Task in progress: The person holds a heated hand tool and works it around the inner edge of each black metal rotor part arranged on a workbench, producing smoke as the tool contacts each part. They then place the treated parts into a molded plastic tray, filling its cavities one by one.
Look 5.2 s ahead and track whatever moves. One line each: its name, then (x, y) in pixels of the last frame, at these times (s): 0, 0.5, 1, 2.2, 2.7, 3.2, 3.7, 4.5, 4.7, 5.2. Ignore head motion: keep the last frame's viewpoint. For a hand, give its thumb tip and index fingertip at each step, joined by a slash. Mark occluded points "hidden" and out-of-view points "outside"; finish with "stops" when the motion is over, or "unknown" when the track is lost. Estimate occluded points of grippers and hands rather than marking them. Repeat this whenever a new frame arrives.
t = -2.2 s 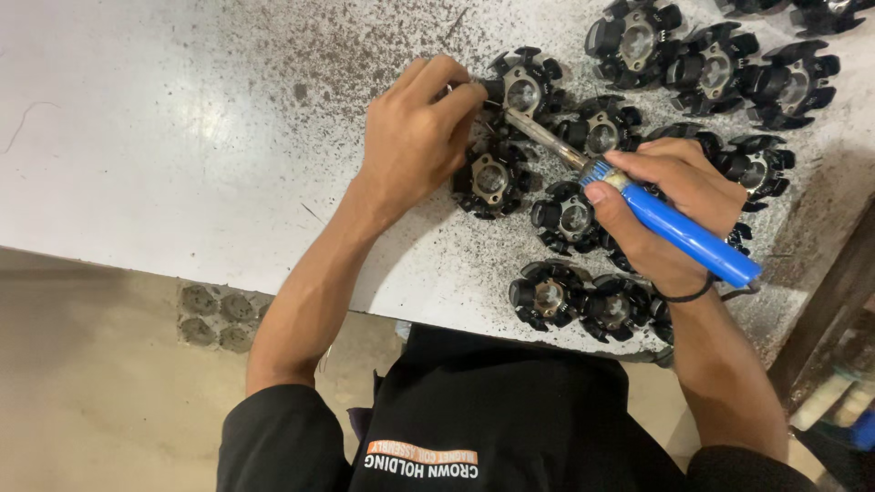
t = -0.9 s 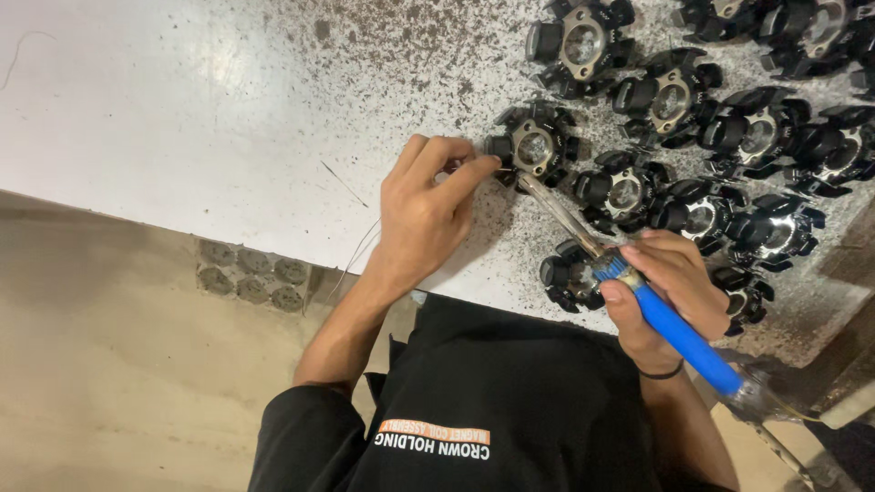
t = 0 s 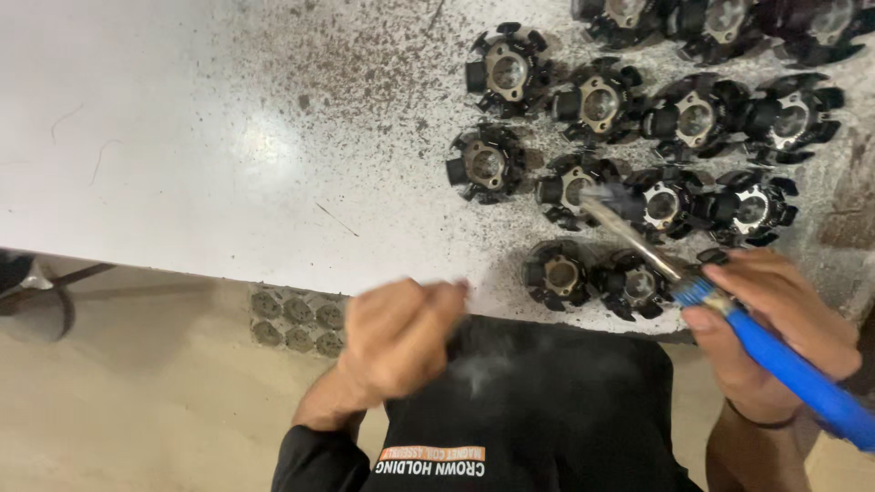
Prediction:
blue-handled soldering iron: (731, 317) outside outside outside hidden hidden hidden hidden hidden hidden
soldering iron with cream taped handle: hidden outside outside outside (798, 395) (755, 338) (564, 215) (548, 209) (553, 210) (562, 207)
thin solder wire: (594, 347) (715, 473) outside (730, 417) (627, 387) (549, 281) (467, 168) stops
left hand: (459, 289)/(463, 283) outside outside (727, 421)/(728, 423) (772, 435)/(787, 428) (683, 351)/(705, 347) (450, 182)/(461, 166) (447, 185)/(461, 164) (444, 187)/(460, 163) (459, 189)/(464, 170)
right hand: (684, 307)/(714, 274) outside outside outside (767, 413)/(774, 393) (778, 397)/(744, 298) (594, 239)/(588, 214) (589, 241)/(594, 209) (593, 242)/(587, 215) (601, 244)/(596, 209)

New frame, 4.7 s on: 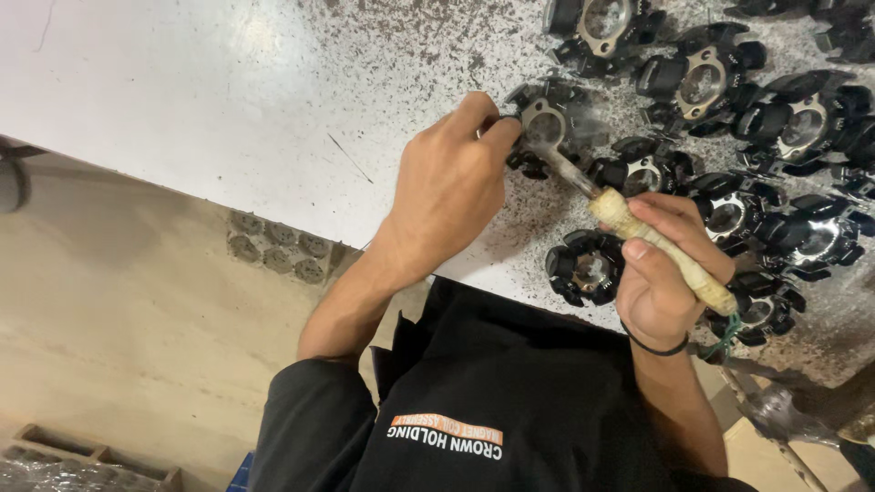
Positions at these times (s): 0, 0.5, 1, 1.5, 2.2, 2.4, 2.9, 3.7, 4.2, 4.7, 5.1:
soldering iron with cream taped handle: (614, 212) (623, 209) (611, 209) (608, 212) (682, 107) (662, 105) (665, 108) (663, 107) (660, 103) stops
thin solder wire: (522, 131) (521, 131) (521, 131) (538, 92) (566, 31) (574, 12) (576, 11) (579, 8) (577, 8) (575, 7) outside
left hand: (484, 150)/(510, 126) (502, 157)/(514, 136) (497, 142)/(514, 128) (505, 153)/(512, 138) (554, 8)/outside (533, 21)/outside (541, 12)/outside (541, 30)/(559, 13) (553, 13)/(561, 2) (555, 21)/(564, 9) outside
right hand: (639, 249)/(641, 218) (648, 254)/(653, 214) (641, 252)/(644, 210) (636, 256)/(639, 217) (722, 146)/(732, 117) (698, 142)/(720, 114) (695, 144)/(716, 114) (690, 142)/(716, 108) (687, 142)/(712, 111) (690, 143)/(710, 116) (678, 145)/(698, 115)

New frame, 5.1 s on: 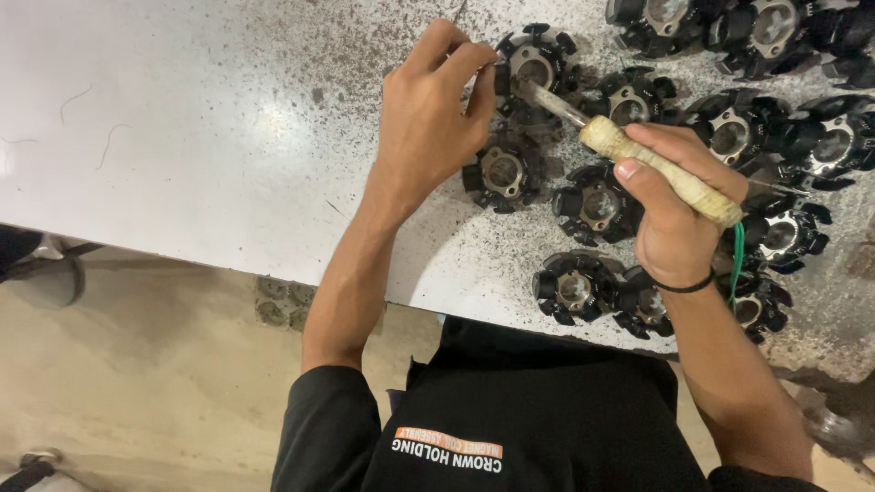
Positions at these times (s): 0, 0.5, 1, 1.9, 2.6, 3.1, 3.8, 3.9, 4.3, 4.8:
soldering iron with cream taped handle: (604, 137) (707, 302) (640, 361) (626, 370) (630, 370) (639, 370) (683, 315) (675, 298) (657, 295) (655, 293)
thin solder wire: (499, 63) (536, 199) (565, 308) (565, 309) (566, 311) (564, 311) (575, 259) (577, 251) (584, 218) (589, 218)
left hand: (486, 68)/(491, 60) (460, 212)/(475, 198) (543, 316)/(562, 306) (547, 322)/(561, 303) (546, 322)/(563, 309) (537, 326)/(560, 306) (523, 357)/(568, 358) (560, 291)/(605, 283) (562, 231)/(573, 216) (566, 231)/(581, 213)
right hand: (624, 169)/(633, 142) (743, 334)/(744, 307) (667, 386)/(663, 363) (643, 397)/(650, 369) (650, 398)/(653, 369) (660, 398)/(661, 370) (722, 353)/(736, 330) (708, 333)/(707, 307) (686, 327)/(695, 302) (680, 327)/(684, 302)

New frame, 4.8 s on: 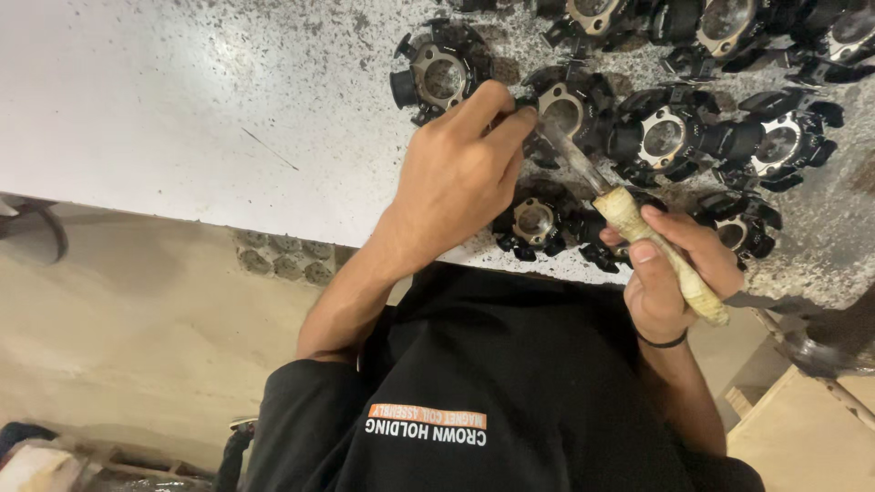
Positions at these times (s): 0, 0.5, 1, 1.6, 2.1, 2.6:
soldering iron with cream taped handle: (619, 209) (627, 207) (622, 209) (667, 95) stops
thin solder wire: (539, 119) (540, 123) (539, 117) outside (387, 236) outside
left hand: (513, 138)/(528, 112) (508, 135)/(526, 114) (509, 127)/(524, 113) outside outside (542, 9)/outside
right hand: (644, 245)/(651, 217) (654, 245)/(662, 220) (647, 249)/(658, 220) (702, 130)/(699, 104) (693, 126)/(695, 103) (691, 133)/(700, 102)

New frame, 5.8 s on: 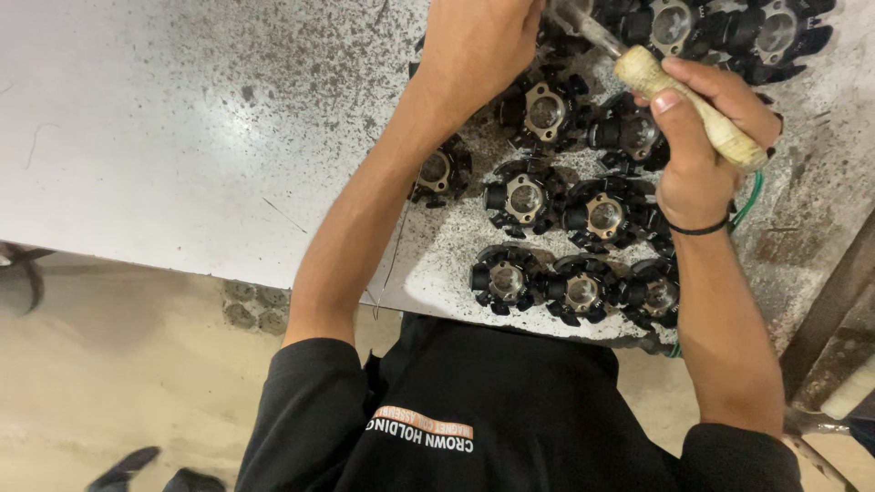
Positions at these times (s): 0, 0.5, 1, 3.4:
soldering iron with cream taped handle: (640, 70) (639, 70) (650, 64) outside
right hand: (672, 92)/(677, 68) (667, 92)/(669, 73) (673, 89)/(673, 69) outside

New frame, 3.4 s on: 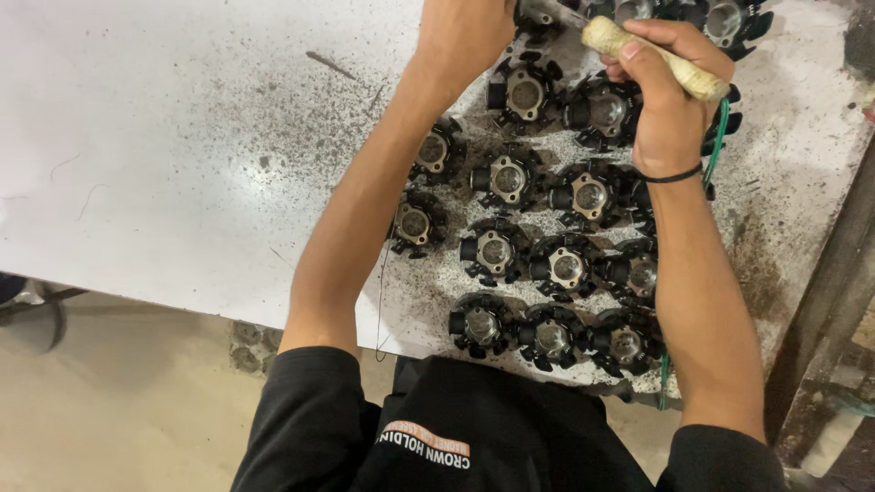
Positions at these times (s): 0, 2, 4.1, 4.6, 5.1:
soldering iron with cream taped handle: (606, 37) (700, 70) (691, 74) (674, 172) (659, 176)
thin solder wire: hidden (614, 11) hidden (583, 109) (582, 112)
right hand: (633, 48)/(629, 31) (732, 81)/(726, 67) (719, 88)/(714, 73) (705, 183)/(702, 165) (685, 190)/(683, 175)

